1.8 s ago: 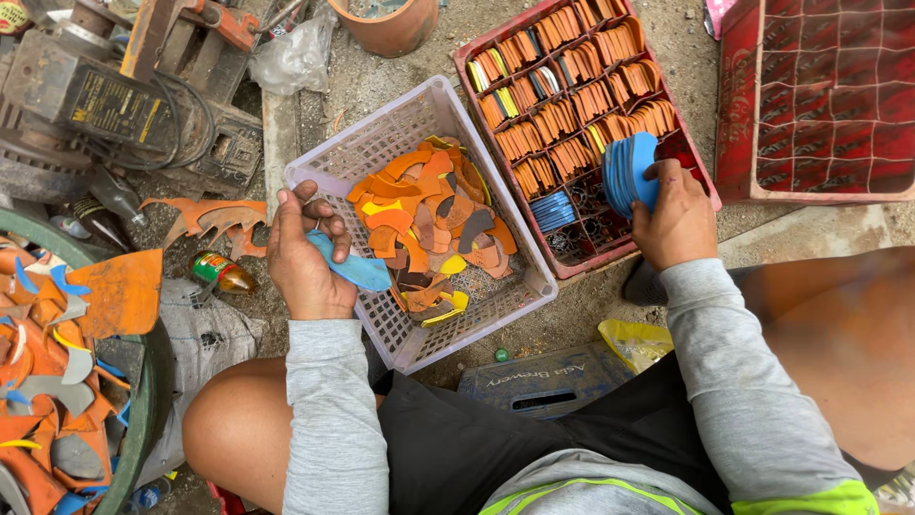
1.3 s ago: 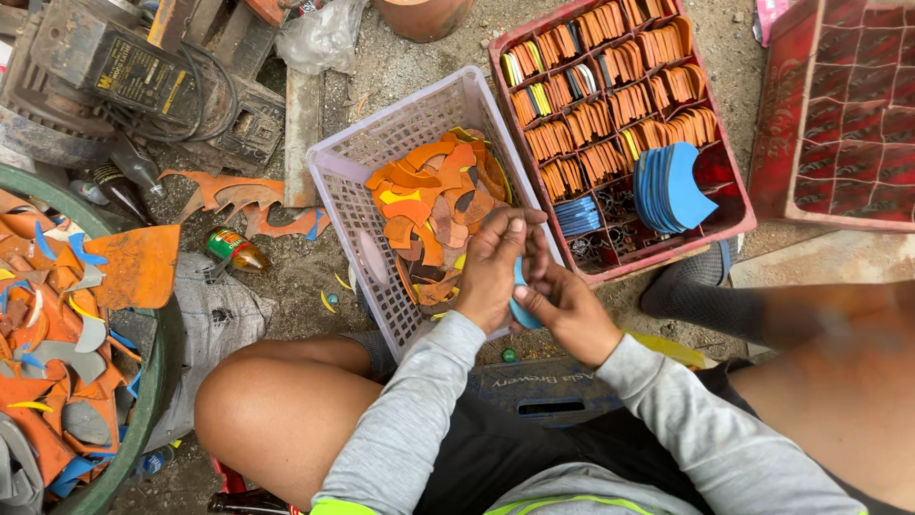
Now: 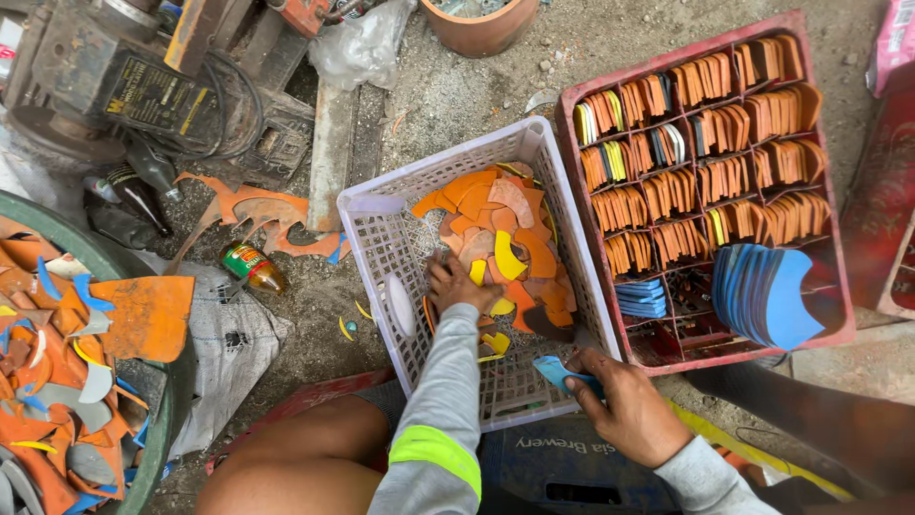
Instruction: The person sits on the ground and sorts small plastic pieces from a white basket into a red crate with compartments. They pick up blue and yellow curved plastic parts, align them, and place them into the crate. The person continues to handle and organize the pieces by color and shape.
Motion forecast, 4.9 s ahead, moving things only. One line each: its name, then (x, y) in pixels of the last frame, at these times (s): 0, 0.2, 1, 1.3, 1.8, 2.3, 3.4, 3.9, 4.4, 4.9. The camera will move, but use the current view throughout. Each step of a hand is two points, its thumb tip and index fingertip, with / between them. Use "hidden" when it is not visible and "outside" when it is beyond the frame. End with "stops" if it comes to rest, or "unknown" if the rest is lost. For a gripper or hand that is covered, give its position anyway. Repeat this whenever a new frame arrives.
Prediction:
thick stack of blue curved pieces: (782, 298) (782, 298) (782, 298) (782, 298) (782, 298) (755, 269) (608, 382) (594, 387) (599, 382) (605, 384)
light blue plastic piece: (565, 376) (564, 378) (582, 362) (580, 368) (594, 354) (513, 368) stops
left hand: (506, 289)/(444, 247) (518, 282)/(475, 259) (517, 328)/(474, 286) (531, 313)/(509, 307) (469, 237)/(460, 232) (469, 206)/(461, 185) (604, 331)/(606, 307) (586, 327)/(596, 321) stops
right hand: (572, 383)/(576, 371) (569, 382)/(573, 370) (591, 366)/(592, 352) (588, 369)/(588, 354) (600, 351)/(601, 343) (696, 289)/(797, 247) (599, 414)/(590, 358) (608, 400)/(578, 371) (605, 396)/(582, 359) (593, 415)/(583, 371)

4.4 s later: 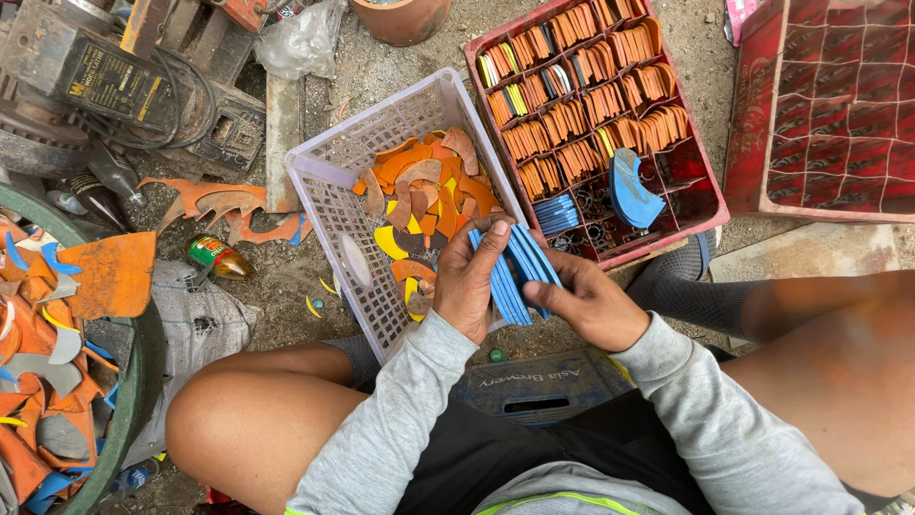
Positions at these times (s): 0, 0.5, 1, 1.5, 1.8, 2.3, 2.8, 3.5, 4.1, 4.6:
thick stack of blue curved pieces: (516, 270) (521, 271) (522, 269) (529, 268) (604, 213) (633, 180) (648, 171) (518, 293) (489, 290) (506, 365)
left hand: (501, 226)/(509, 224) (500, 229)/(509, 227) (500, 228)/(510, 228) (505, 228)/(528, 229) (509, 227)/(524, 216) (534, 252)/(543, 245) (542, 248)/(539, 227) (510, 245)/(512, 241) (504, 237)/(513, 226) (533, 375)/(565, 321)
right hand: (528, 290)/(511, 271) (519, 306)/(512, 279) (516, 313)/(510, 264) (511, 318)/(513, 287) (574, 263)/(594, 210) (623, 212)/(653, 174) (624, 205)/(643, 172) (512, 331)/(519, 280) (515, 331)/(527, 267) (534, 394)/(526, 326)

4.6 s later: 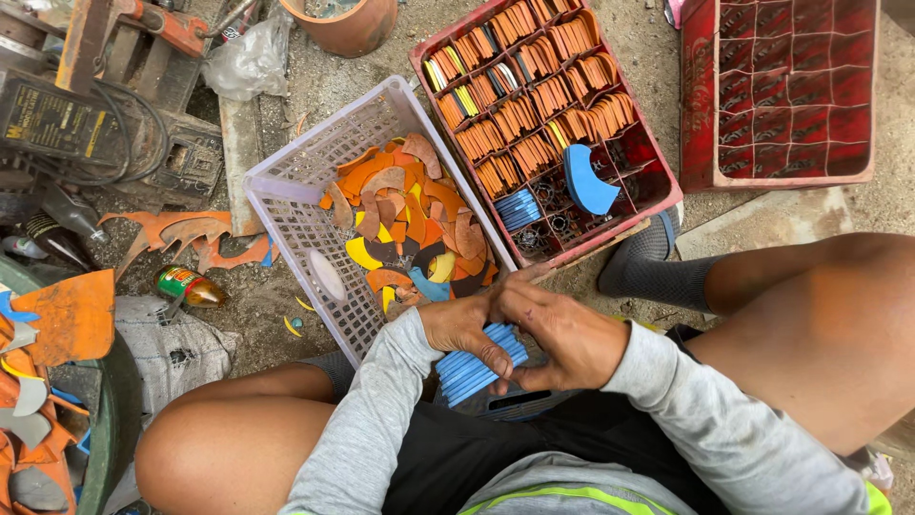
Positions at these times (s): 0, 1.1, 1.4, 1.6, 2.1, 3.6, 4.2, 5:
thick stack of blue curved pieces: (479, 363) (554, 249) (553, 249) (560, 245) (552, 241) (537, 240) stops
left hand: (507, 370)/(537, 313) (538, 270)/(524, 223) (536, 276)/(524, 232) (544, 270)/(534, 233) (518, 248)/(525, 223) (529, 259)/(521, 225) (533, 271)/(535, 249) (419, 259)/(412, 244)
right hand: (510, 388)/(496, 323) (574, 278)/(567, 223) (580, 279)/(554, 220) (589, 269)/(561, 213) (588, 256)/(554, 205) (548, 246)/(551, 222) (562, 253)/(558, 239) (542, 273)/(557, 258)

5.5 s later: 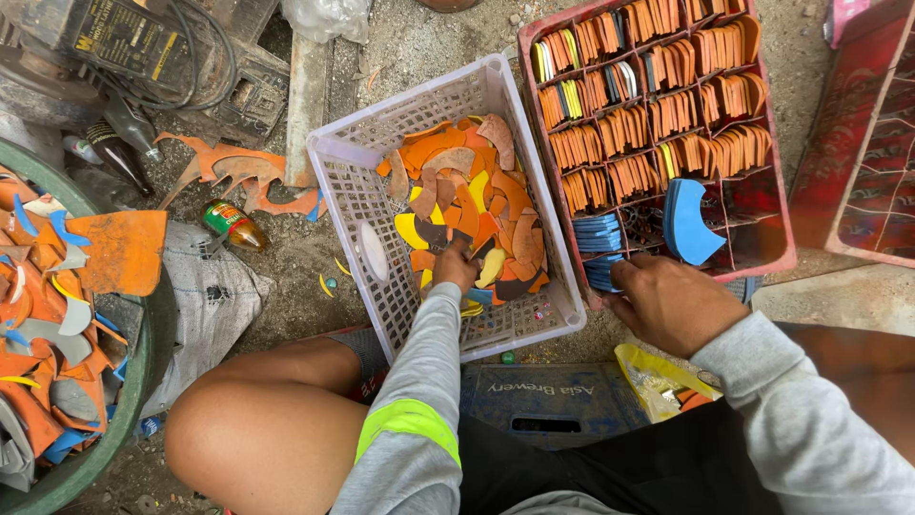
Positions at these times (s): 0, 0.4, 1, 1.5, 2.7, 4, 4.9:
yellow curved piece: (479, 189) (479, 189) (478, 185) (531, 203) (542, 218) (516, 273) (687, 204)
yellow curved piece: (409, 230) (409, 230) (409, 230) (409, 230) (490, 193) (509, 264) (691, 203)
left hand: (482, 258)/(469, 251) (432, 232)/(428, 219) (487, 198)/(466, 179) (513, 195)/(519, 191) (466, 202)/(468, 184) (477, 240)/(491, 216) (444, 220)/(447, 197)
right hand: (610, 301)/(622, 282) (614, 289)/(622, 260) (586, 305)/(595, 279) (540, 242)/(556, 200) (552, 223)/(554, 209) (522, 319)/(537, 286) (674, 236)/(702, 220)

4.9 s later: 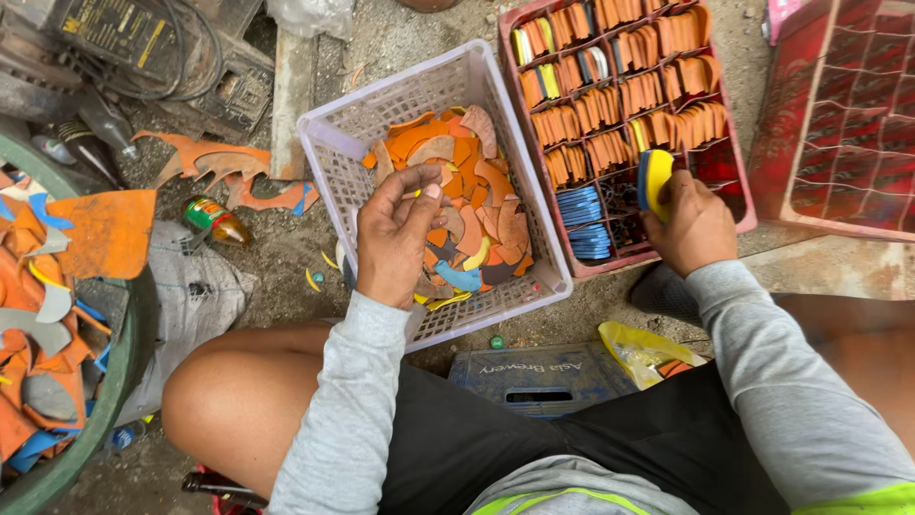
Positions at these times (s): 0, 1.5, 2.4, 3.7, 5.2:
light blue plastic piece: (457, 278) (449, 266) hidden (480, 263) (480, 263)
stack of blue curved pieces: (643, 182) (643, 182) (643, 182) (643, 182) (561, 251)
yellow curved piece: (656, 182) (660, 178) (660, 178) (660, 178) (576, 239)
yellow curved piece: (659, 182) (664, 178) (664, 178) (664, 178) (580, 237)
small bunch of yellow curved pieces: (449, 300) (460, 287) (523, 219) (660, 180) (583, 236)
left hand: (435, 190)/(436, 170) (454, 295)/(447, 288) (517, 235)/(519, 212) (484, 206)/(494, 200) (542, 234)/(532, 233)
right hand: (646, 213)/(670, 197) (602, 211)/(612, 195) (536, 241)/(537, 217) (646, 209)/(670, 190) (566, 278)/(589, 244)

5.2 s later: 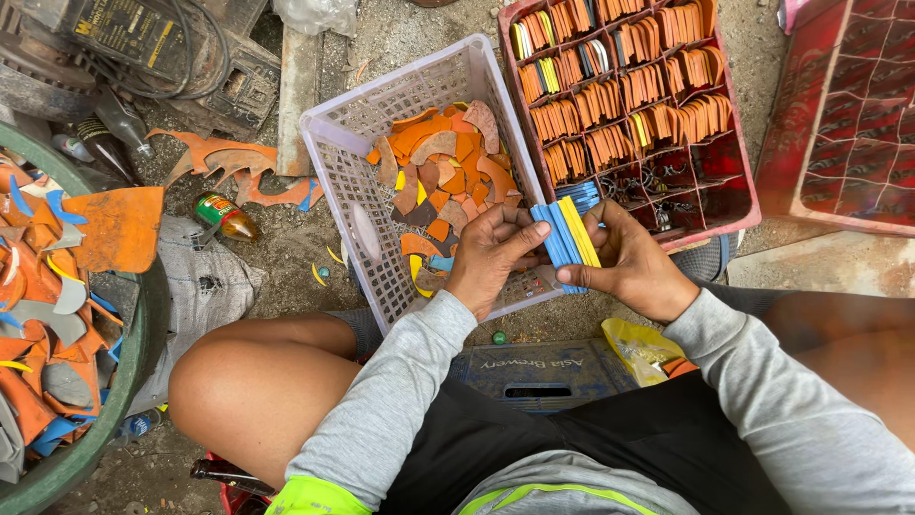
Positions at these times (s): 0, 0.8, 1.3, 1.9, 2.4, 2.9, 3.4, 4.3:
stack of blue curved pieces: (558, 248) (558, 252) (545, 274) (539, 290) (518, 281) (516, 271) (507, 260) (505, 254)
yellow curved piece: (573, 235) (574, 236) (561, 256) (545, 274) (524, 267) (529, 265) (525, 258) (519, 249)
yellow curved piece: (578, 233) (578, 234) (564, 255) (549, 273) (529, 266) (535, 264) (529, 257) (523, 248)
small bunch of yellow curved pieces: (583, 232) (583, 233) (567, 255) (548, 273) (528, 266) (533, 263) (530, 257) (521, 247)
left hand: (541, 230)/(532, 229) (539, 232)/(530, 228) (534, 231)/(526, 217) (516, 235)/(530, 231) (500, 220)/(511, 218) (517, 222)/(535, 214) (513, 214)/(520, 201) (500, 205)/(508, 197)
right hand: (565, 275)/(589, 240) (566, 277)/(585, 240) (548, 294)/(566, 260) (522, 313)/(521, 269) (567, 251)/(565, 237) (533, 311)/(543, 279) (543, 288)/(547, 236) (539, 294)/(524, 274)

